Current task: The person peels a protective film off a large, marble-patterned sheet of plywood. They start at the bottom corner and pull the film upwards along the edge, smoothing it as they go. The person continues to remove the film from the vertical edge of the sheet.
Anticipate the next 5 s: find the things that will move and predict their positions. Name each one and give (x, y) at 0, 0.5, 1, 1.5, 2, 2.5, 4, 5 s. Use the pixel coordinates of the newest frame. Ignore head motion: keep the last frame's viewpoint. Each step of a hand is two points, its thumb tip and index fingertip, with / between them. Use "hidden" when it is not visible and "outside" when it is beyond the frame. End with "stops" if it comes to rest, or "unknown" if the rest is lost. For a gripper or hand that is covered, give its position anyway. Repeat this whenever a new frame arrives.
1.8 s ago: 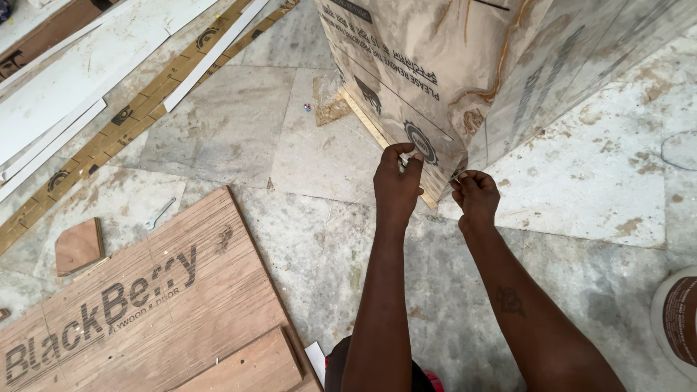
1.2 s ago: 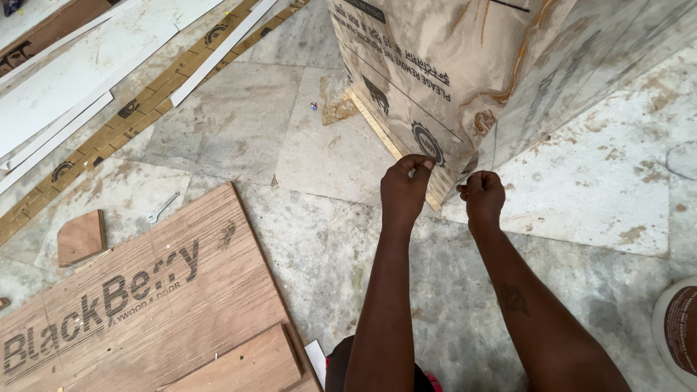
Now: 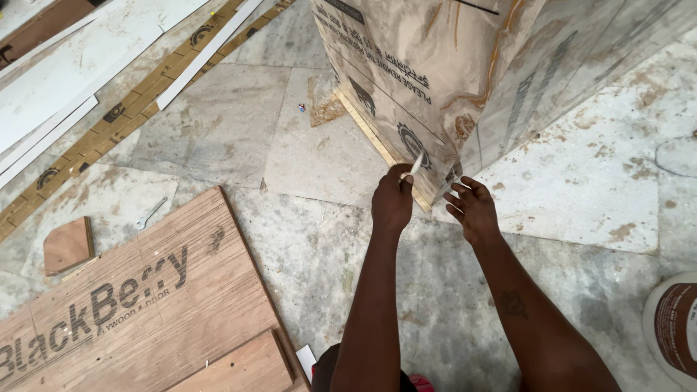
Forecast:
crumpled wad of masking tape: (414, 170) (421, 178) (428, 186) (427, 195) (426, 202) hidden hidden (412, 225)
left hand: (410, 175)/(411, 165) (414, 195)/(426, 162) (434, 191)/(428, 172) (436, 192)/(430, 195) (438, 202)/(422, 188) (410, 191)/(407, 200) (421, 190)/(418, 214) (422, 202)/(418, 194)
right hand: (462, 190)/(463, 181) (462, 180)/(465, 178) (460, 184)/(461, 183) (460, 184)/(460, 186) (428, 215)/(433, 213) (452, 206)/(451, 201) (457, 191)/(456, 191) (420, 221)/(418, 212)

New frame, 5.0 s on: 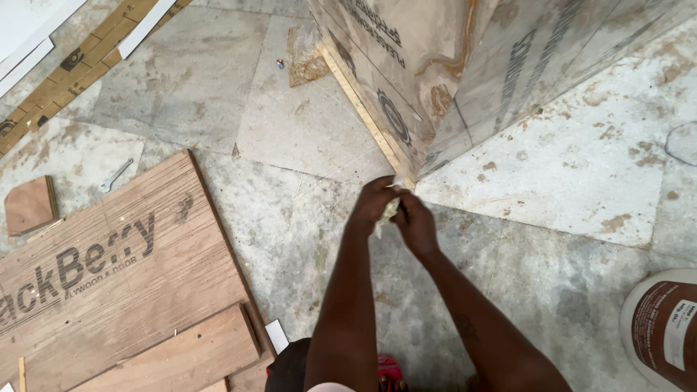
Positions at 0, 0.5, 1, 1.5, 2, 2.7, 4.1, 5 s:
crumpled wad of masking tape: (388, 212) (396, 205) (389, 176) (390, 176) hidden hidden (419, 217) (403, 226)
left hand: (400, 187)/(398, 177) (392, 178)/(385, 193) (397, 169)/(395, 162) (397, 168)/(395, 165) (397, 168)/(394, 164) (409, 182)/(406, 178) (413, 191)/(415, 189) (396, 195)/(403, 203)
right hand: (396, 209)/(394, 198) (400, 209)/(399, 207) (427, 213)/(427, 202) (426, 218)/(423, 209) (427, 220)/(425, 212) (448, 211)/(445, 204) (424, 200)/(422, 202) (429, 177)/(433, 172)

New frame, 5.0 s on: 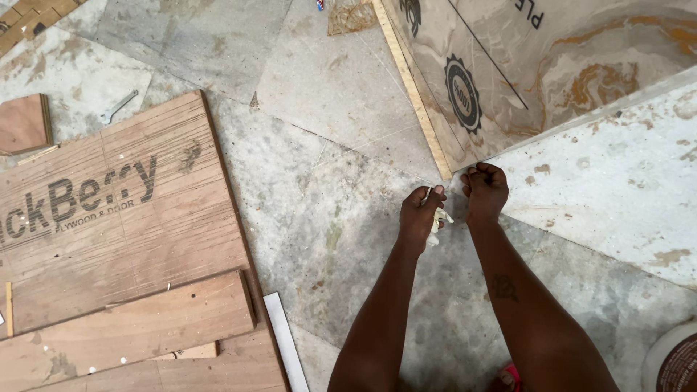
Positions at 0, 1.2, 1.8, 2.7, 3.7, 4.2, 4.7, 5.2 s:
crumpled wad of masking tape: (439, 223) (438, 218) (436, 223) (418, 193) (625, 293) hidden hidden hidden
left hand: (440, 188)/(443, 197) (436, 183)/(440, 193) (433, 187)/(439, 196) (414, 161)/(420, 179) unknown
right hand: (472, 172)/(477, 167) (475, 169)/(481, 170) (466, 177)/(472, 179) (423, 191)/(423, 185) unknown

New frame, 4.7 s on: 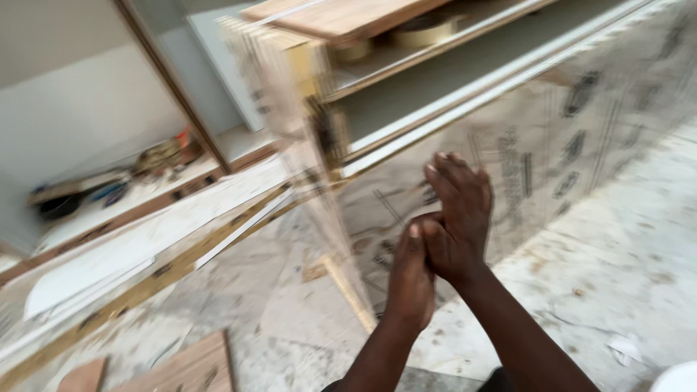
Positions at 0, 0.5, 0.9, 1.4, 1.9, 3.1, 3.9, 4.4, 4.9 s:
crumpled wad of masking tape: (376, 233) (305, 167) (232, 99) hidden hidden hidden hidden hidden hidden
left hand: (409, 224)/(442, 214) (441, 192)/(444, 187) (240, 85)/(232, 48) outside (279, 16)/outside outside outside outside outside
right hand: (422, 219)/(428, 169) (465, 195)/(437, 157) (285, 109)/(297, 23) outside outside outside outside outside outside

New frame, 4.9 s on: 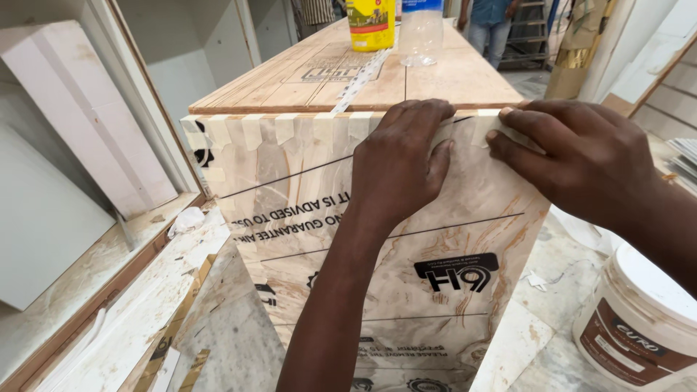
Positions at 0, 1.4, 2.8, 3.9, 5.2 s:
crumpled wad of masking tape: hidden hidden (372, 60) (365, 49) (347, 67)
left hand: (447, 144)/(447, 112) (460, 34)/(456, 8) (419, 36)/(391, 69) (404, 24)/(389, 55) (332, 5)/(365, 33)
right hand: (511, 144)/(497, 136) (518, 25)/(520, 40) (462, 132)/(449, 119) (468, 52)/(483, 66) (403, 135)/(406, 116)

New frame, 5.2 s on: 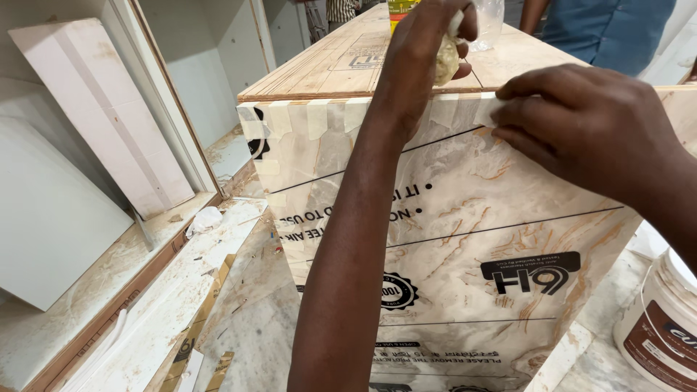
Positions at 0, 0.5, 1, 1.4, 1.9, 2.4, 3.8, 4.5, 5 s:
crumpled wad of masking tape: (445, 60) (452, 57) (453, 58) (449, 58) (452, 61) (454, 63) (416, 52) (398, 57) (400, 65)
strip of masking tape: hidden hidden hidden hidden hidden hidden (428, 112) (432, 108) (442, 85)
left hand: outside/(467, 24) outside/(466, 14) outside/(471, 7) outside/(470, 3) outside/(474, 5) (467, 1)/(473, 5) (406, 5)/(421, 12) (383, 4)/(405, 13) (397, 6)/(413, 20)
right hand: (502, 135)/(508, 115) (507, 113)/(498, 102) (513, 120)/(499, 105) (505, 126)/(494, 115) (503, 89)/(521, 83) (499, 72)/(516, 72) (459, 122)/(452, 118) (442, 114)/(456, 104) (451, 66)/(463, 65)

